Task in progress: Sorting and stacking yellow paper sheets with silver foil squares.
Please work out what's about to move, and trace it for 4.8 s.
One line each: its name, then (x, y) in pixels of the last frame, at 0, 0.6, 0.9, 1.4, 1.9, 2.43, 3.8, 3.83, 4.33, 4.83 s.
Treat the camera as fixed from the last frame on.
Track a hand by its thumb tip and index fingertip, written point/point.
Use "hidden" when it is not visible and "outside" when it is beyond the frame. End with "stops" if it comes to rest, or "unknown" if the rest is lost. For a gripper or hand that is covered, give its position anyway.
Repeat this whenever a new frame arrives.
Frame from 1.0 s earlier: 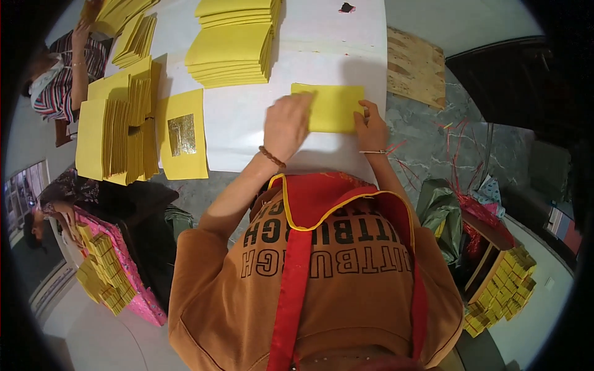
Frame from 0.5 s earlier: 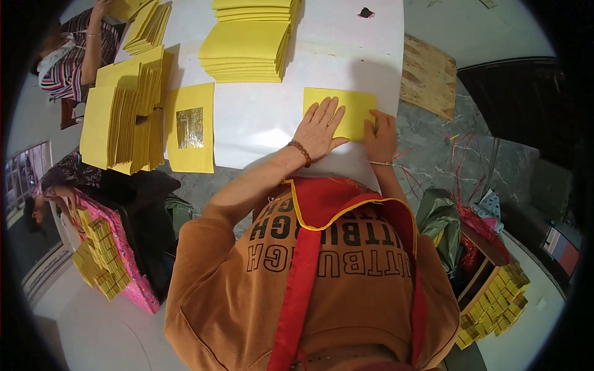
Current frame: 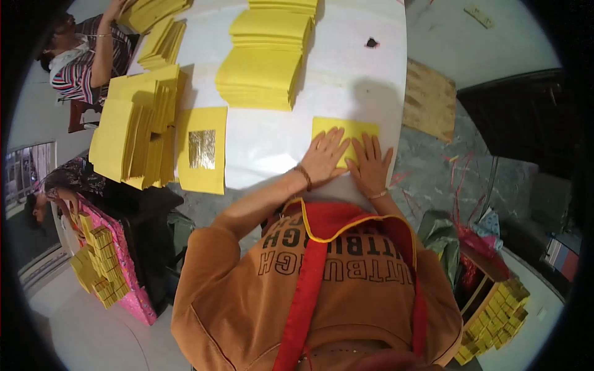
stack of folded yellow papers: (259, 79) (259, 79) (259, 79) (259, 79) (259, 79) (259, 79) (267, 76) (269, 77) (263, 87) (310, 120)
left hand: (346, 169)/(347, 138) (341, 173)/(348, 147) (341, 169)/(348, 148) (339, 175)/(344, 156) (345, 170)/(350, 148) (343, 163)/(350, 144) (250, 72)/(234, 66) (251, 72)/(235, 66) (248, 82)/(252, 79) (288, 130)/(269, 86)
right hand: (348, 160)/(354, 140) (346, 164)/(355, 145) (350, 192)/(352, 185) (325, 142)/(336, 137) (334, 103)/(337, 100) (353, 170)/(358, 147) (280, 79)/(297, 76) (281, 79)/(298, 76) (281, 91)/(289, 80) (326, 137)/(348, 95)

